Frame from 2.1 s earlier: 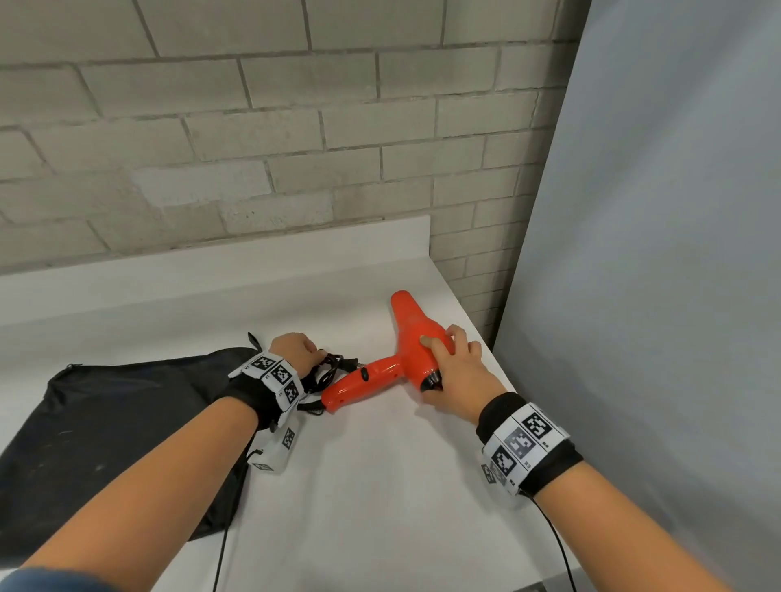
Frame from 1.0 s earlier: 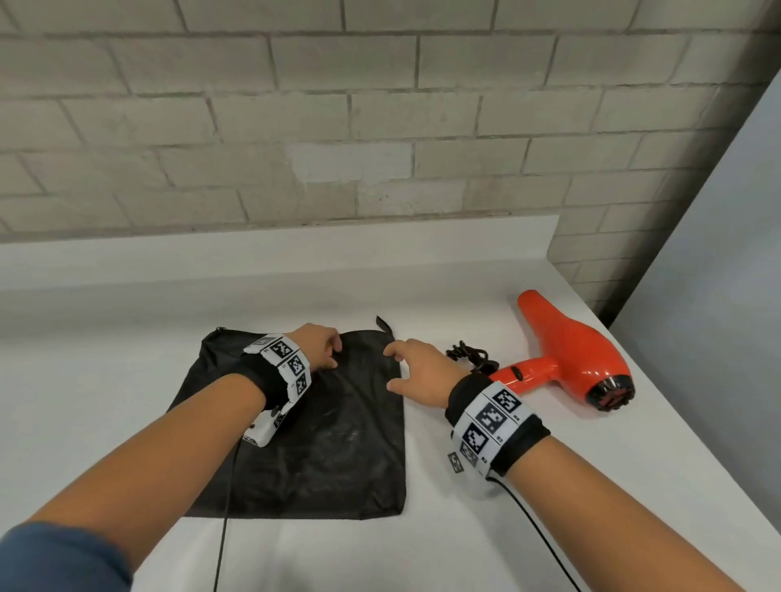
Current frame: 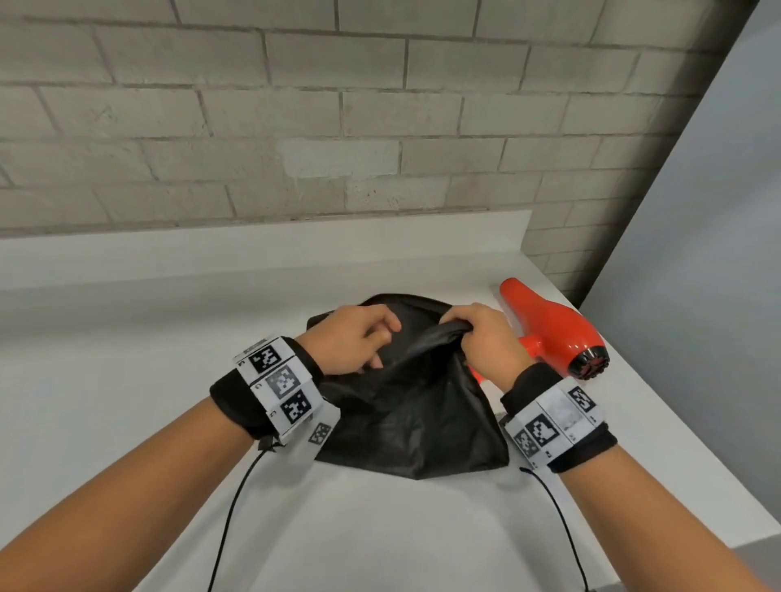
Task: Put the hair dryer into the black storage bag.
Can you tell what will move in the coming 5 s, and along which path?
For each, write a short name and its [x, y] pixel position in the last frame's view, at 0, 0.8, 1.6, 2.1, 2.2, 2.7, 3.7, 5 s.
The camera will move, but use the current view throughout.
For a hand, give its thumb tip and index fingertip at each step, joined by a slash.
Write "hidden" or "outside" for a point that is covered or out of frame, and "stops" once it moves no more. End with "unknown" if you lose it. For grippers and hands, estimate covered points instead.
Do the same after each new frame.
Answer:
red hair dryer: [553, 328] [553, 328] [553, 328] [553, 328] [553, 328] [553, 328] [553, 327] [560, 232]
black zippered storage bag: [405, 391] [411, 352] [404, 373] [392, 372] [388, 378] [395, 409] [370, 348] [431, 390]
left hand: [391, 330]/[401, 332] [342, 330]/[371, 336] [347, 366]/[372, 354] [327, 359]/[351, 366] [320, 359]/[348, 368] [326, 411]/[362, 365] [295, 336]/[323, 316] [374, 367]/[385, 334]
right hand: [474, 336]/[437, 328] [492, 345]/[470, 315] [480, 369]/[471, 358] [462, 380]/[434, 364] [464, 391]/[434, 368] [463, 435]/[445, 400] [499, 353]/[507, 345] [489, 308]/[514, 273]

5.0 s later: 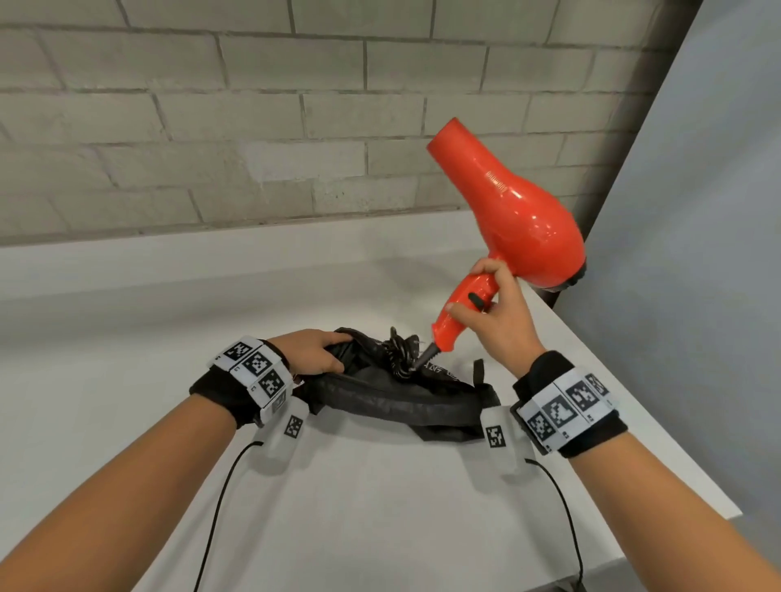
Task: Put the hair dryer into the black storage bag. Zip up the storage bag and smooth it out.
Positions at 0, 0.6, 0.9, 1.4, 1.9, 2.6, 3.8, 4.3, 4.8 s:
red hair dryer: [515, 228] [444, 260] [435, 273] [410, 289] [398, 304] [423, 318] [425, 314] hidden hidden
black zippered storage bag: [397, 391] [385, 376] [376, 360] [384, 348] [383, 348] [405, 361] [423, 331] [444, 322] [475, 303]
left hand: [339, 369]/[352, 336] [342, 363]/[356, 314] [317, 350]/[333, 301] [310, 317]/[330, 271] [344, 275]/[369, 242] [424, 349]/[437, 264] [388, 326]/[372, 249] [375, 269]/[382, 259] [353, 246]/[354, 247]
right hand: [447, 306]/[468, 270] [436, 354]/[436, 323] [440, 360]/[429, 339] [453, 359]/[434, 355] [442, 363]/[425, 367] [436, 370]/[405, 365] [511, 302]/[507, 297] [540, 273]/[537, 278] [585, 212]/[568, 204]

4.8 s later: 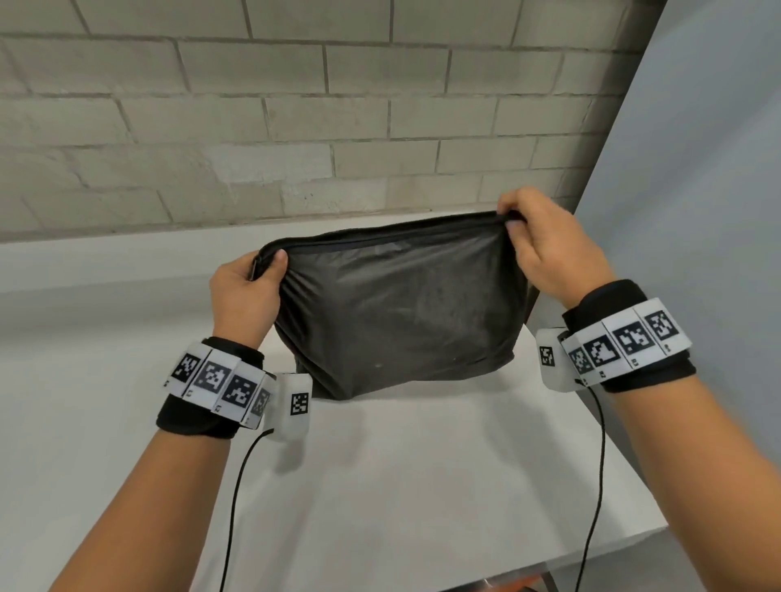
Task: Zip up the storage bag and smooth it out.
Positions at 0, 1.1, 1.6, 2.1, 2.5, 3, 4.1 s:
black zippered storage bag: [403, 308] [383, 330] [388, 347] [388, 345] [377, 337] [402, 342] [392, 328]
left hand: [283, 249]/[288, 250] [340, 268]/[348, 287] [357, 302]/[365, 298] [357, 295]/[369, 277] [321, 274]/[336, 259] [372, 291]/[366, 295] [329, 302]/[348, 283]
right hand: [508, 218]/[496, 210] [381, 268]/[377, 254] [342, 287]/[346, 285] [365, 280]/[368, 288] [455, 269]/[450, 284] [503, 303]/[501, 314] [505, 309]/[510, 315]

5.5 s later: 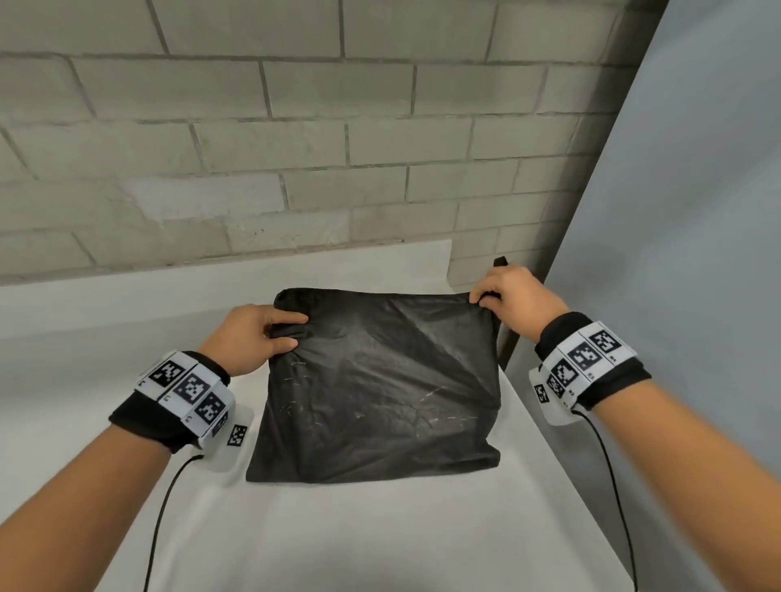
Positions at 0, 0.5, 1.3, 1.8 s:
black zippered storage bag: [382, 386] [387, 345] [379, 346] [379, 326]
left hand: [295, 345]/[307, 318] [314, 299]/[322, 281] [321, 319]/[321, 283] [311, 309]/[308, 276]
right hand: [484, 299]/[471, 302] [461, 273]/[452, 276] [444, 323]/[437, 312] [444, 288]/[434, 270]

